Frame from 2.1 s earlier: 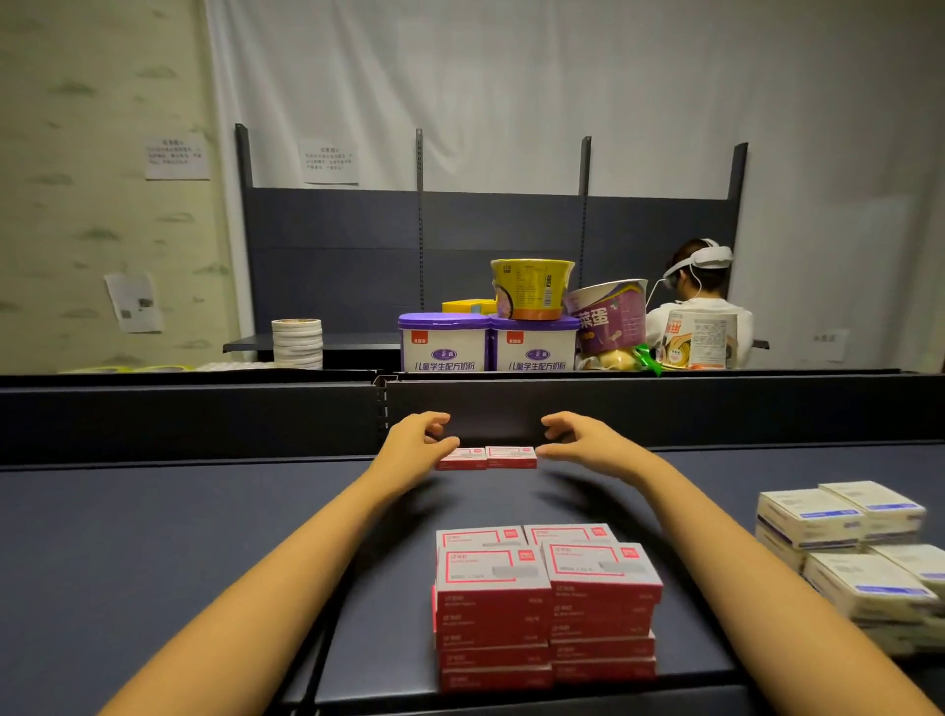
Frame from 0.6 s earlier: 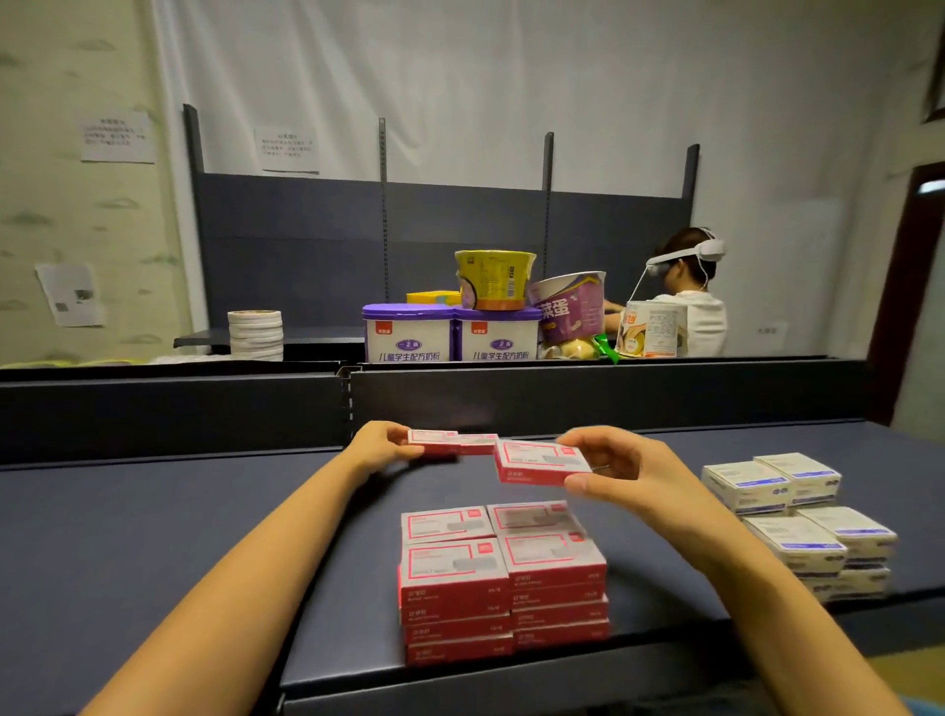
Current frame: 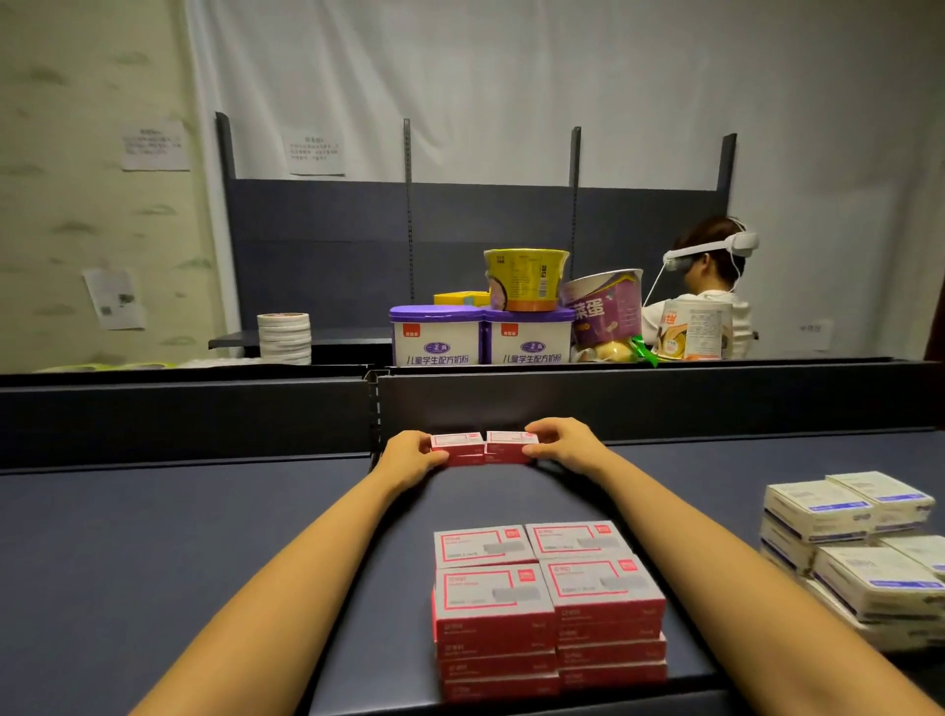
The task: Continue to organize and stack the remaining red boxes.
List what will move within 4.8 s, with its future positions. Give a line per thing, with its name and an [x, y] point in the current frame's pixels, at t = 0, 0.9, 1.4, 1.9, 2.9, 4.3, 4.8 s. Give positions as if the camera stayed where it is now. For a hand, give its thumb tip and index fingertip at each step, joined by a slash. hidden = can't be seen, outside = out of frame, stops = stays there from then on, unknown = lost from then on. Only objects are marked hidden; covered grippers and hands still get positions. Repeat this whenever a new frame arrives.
red and white staple box: [481, 545] [481, 545] [484, 545] [480, 539] [460, 465] [456, 474] [456, 474]
red and white staple box: [576, 537] [576, 537] [575, 540] [571, 533] [562, 471] [511, 469] [511, 469]
left hand: [446, 453]/[440, 445] [458, 430]/[428, 407] [462, 553]/[478, 524] [459, 562]/[466, 514] [447, 475]/[436, 455] [453, 450]/[436, 434] [473, 619]/[470, 568]
right hand: [524, 451]/[526, 435] [519, 416]/[533, 386] [611, 542]/[575, 527] [613, 549]/[576, 506] [589, 473]/[575, 444] [531, 440]/[542, 417] [632, 615]/[605, 551]

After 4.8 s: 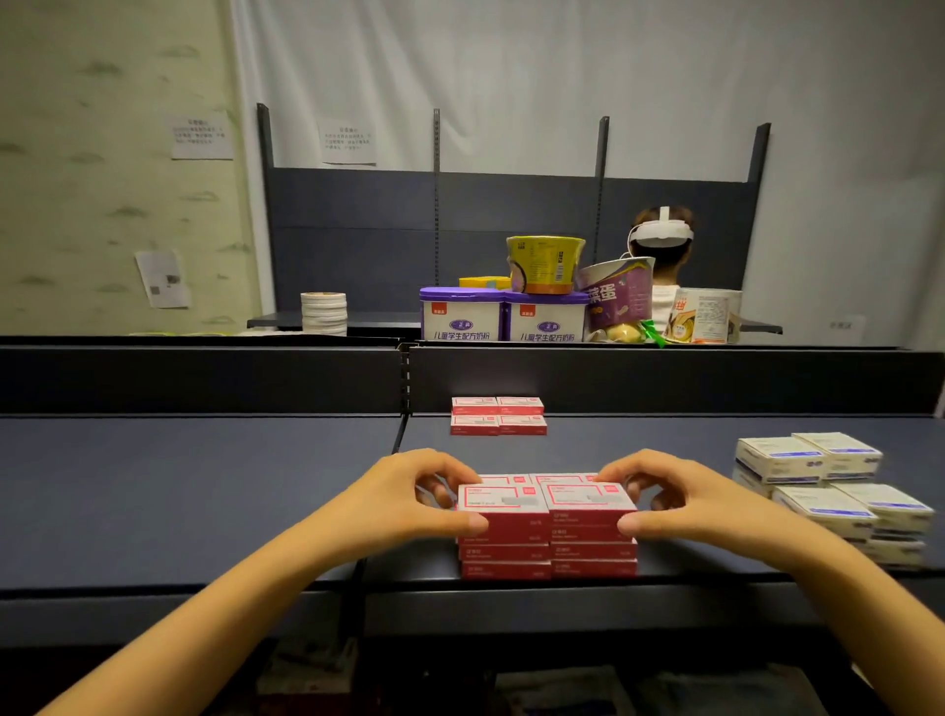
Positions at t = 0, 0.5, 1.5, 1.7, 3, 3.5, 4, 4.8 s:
red and white staple box: [502, 505] [494, 398] [475, 417] stops
red and white staple box: [589, 503] [588, 501] [531, 404] [524, 414] stops
red and white staple box: [503, 537] [503, 537] [503, 537] [503, 537] [502, 519] [484, 522] [482, 424] [477, 436]
red and white staple box: [591, 534] [591, 534] [591, 534] [591, 534] [588, 518] [591, 521] [602, 480] [530, 433]
left hand: [487, 516]/[486, 481] [484, 408]/[479, 391] [461, 424]/[455, 413] [463, 422]/[459, 410] [479, 523]/[475, 491] [463, 532]/[459, 503] [473, 429]/[460, 420] [466, 441]/[452, 422]
right hand: [609, 517]/[594, 478] [618, 514]/[601, 481] [548, 411]/[546, 398] [540, 422]/[537, 410] [615, 529]/[602, 494] [615, 533]/[606, 495] [634, 500]/[623, 461] [545, 442]/[546, 425]

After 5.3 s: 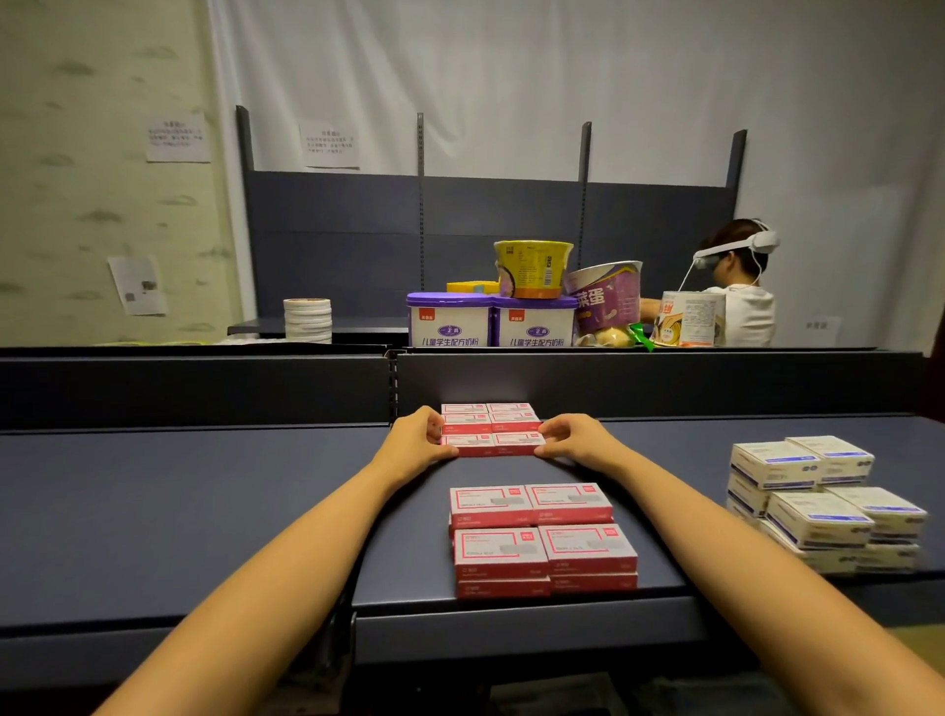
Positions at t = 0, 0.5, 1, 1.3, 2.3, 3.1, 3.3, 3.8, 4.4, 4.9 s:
red and white staple box: [492, 502] [492, 502] [489, 502] [483, 455] [469, 432] stops
red and white staple box: [569, 499] [569, 499] [570, 503] [574, 500] [545, 380] [520, 433] stops
red and white staple box: [501, 551] [501, 551] [501, 551] [501, 551] [501, 551] [501, 551] [501, 551] [502, 554] [493, 473] [466, 458]
left hand: [458, 449]/[444, 427] [476, 446]/[471, 436] [475, 511]/[470, 485] [469, 471]/[466, 450] [456, 440]/[448, 427] [456, 439]/[451, 427] [454, 409]/[439, 391] [477, 531]/[472, 514] [471, 481]/[463, 457] [453, 462]/[446, 456]
right hand: [534, 449]/[534, 436] [571, 453]/[556, 440] [589, 506]/[574, 480] [593, 499]/[576, 474] [561, 389]/[557, 366] [535, 439]/[535, 425] [538, 424]/[546, 394] [608, 527]/[594, 511] [622, 562]/[602, 519] [633, 550]/[612, 513]

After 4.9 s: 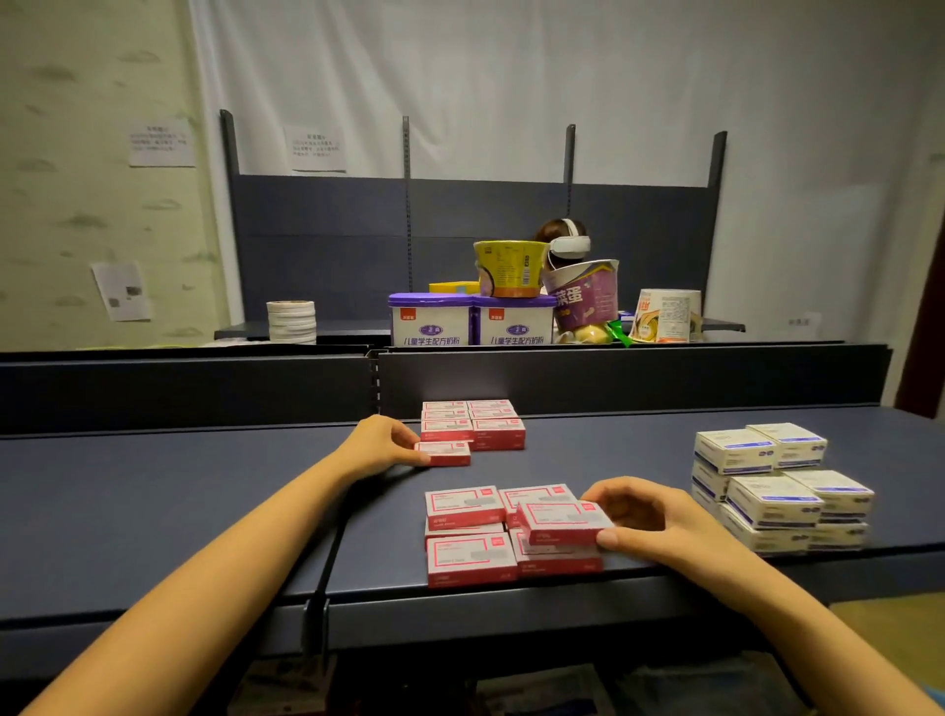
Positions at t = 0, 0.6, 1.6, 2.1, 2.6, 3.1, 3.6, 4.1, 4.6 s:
red and white staple box: [564, 521] [504, 429] [501, 455] stops
red and white staple box: [464, 505] [464, 505] [464, 505] [464, 505] [449, 416] [449, 442] stops
red and white staple box: [534, 496] [534, 496] [534, 496] [540, 503] [540, 503] [541, 447] [504, 439] stops
left hand: [431, 457]/[425, 452] [436, 458]/[430, 451] [446, 470]/[443, 454] [455, 511]/[448, 489] [437, 426]/[433, 411] [436, 451]/[427, 432] [435, 449]/[429, 436] [436, 449]/[430, 436] [456, 500]/[448, 495]
right hand: [596, 534]/[578, 500] [524, 435]/[520, 417] [546, 469]/[536, 454] [556, 509]/[544, 482] [561, 504]/[548, 479] [561, 456]/[553, 429] [516, 440]/[514, 420] [517, 446]/[512, 430] [545, 497]/[549, 485]

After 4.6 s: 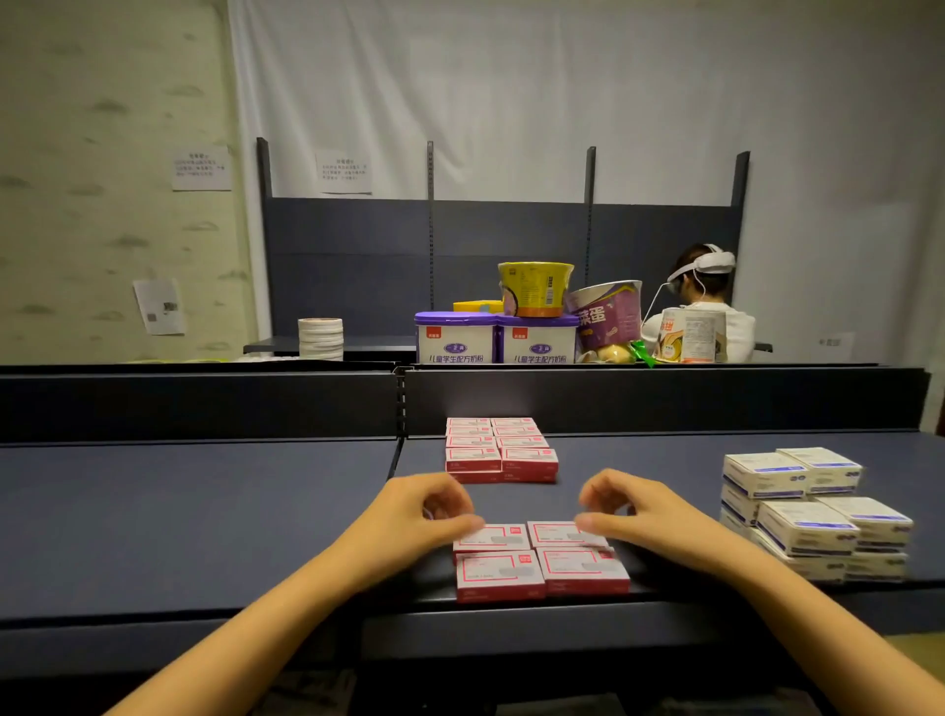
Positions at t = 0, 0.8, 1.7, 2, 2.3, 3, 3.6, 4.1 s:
red and white staple box: [499, 574] [496, 563] [476, 483] [475, 484] [476, 485] [479, 492] stops
red and white staple box: [583, 570] [592, 574] [574, 448] [539, 484] stops
red and white staple box: [492, 537] [492, 537] [492, 537] [492, 537] [492, 537] [492, 537] [485, 484] [476, 473]
left hand: [484, 517]/[476, 512] [476, 575]/[464, 544] [465, 493]/[458, 487] [466, 492]/[459, 488] [464, 491]/[457, 483] [467, 504]/[462, 493] [471, 499]/[464, 475] [464, 484]/[456, 467]
right hand: [571, 516]/[575, 504] [620, 587]/[606, 550] [597, 463]/[593, 433] [553, 487]/[554, 470] [547, 489]/[550, 479] [582, 521]/[578, 511] [584, 557]/[588, 529] [588, 546]/[586, 518]

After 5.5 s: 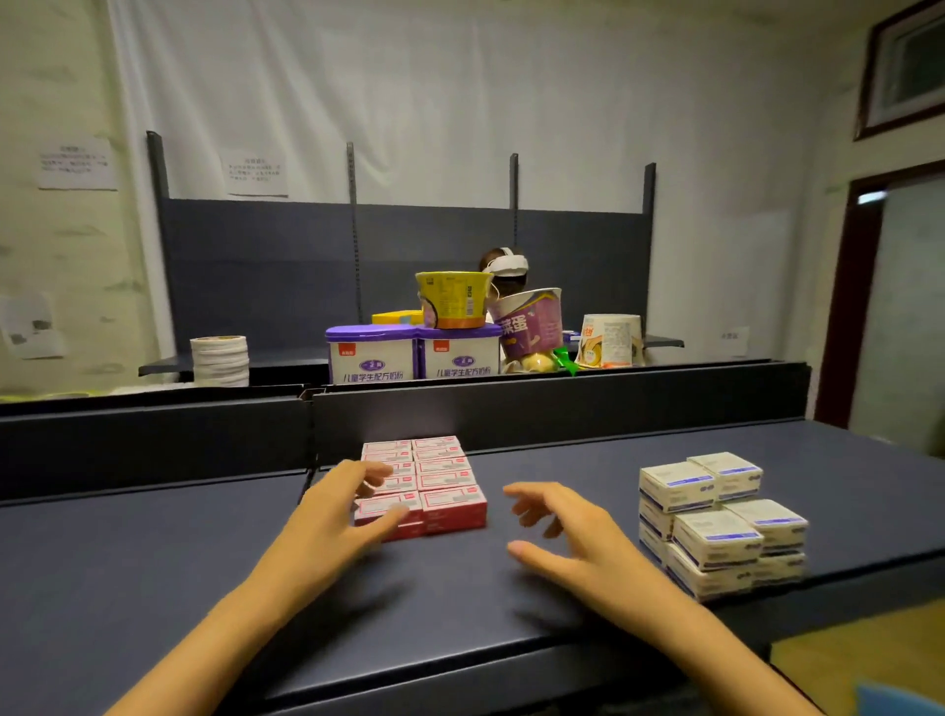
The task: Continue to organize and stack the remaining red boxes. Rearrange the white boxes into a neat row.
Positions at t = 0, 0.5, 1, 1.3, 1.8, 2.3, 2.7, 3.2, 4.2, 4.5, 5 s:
white and blue paper clip box: [678, 484] [678, 484] [678, 484] [676, 484] [590, 401] [565, 442] [562, 441] [559, 439] [620, 435] stops
white and blue paper clip box: [727, 472] [727, 472] [727, 472] [729, 472] [731, 473] [685, 400] [604, 436] [601, 435] [708, 432] stops
white and blue paper clip box: [718, 537] [718, 537] [718, 537] [718, 537] [718, 537] [718, 537] [718, 537] [718, 537] [720, 540] [652, 421] [579, 453]
white and blue paper clip box: [768, 523] [768, 523] [768, 523] [768, 523] [768, 523] [768, 523] [768, 523] [768, 523] [768, 522] [764, 524] [793, 443]

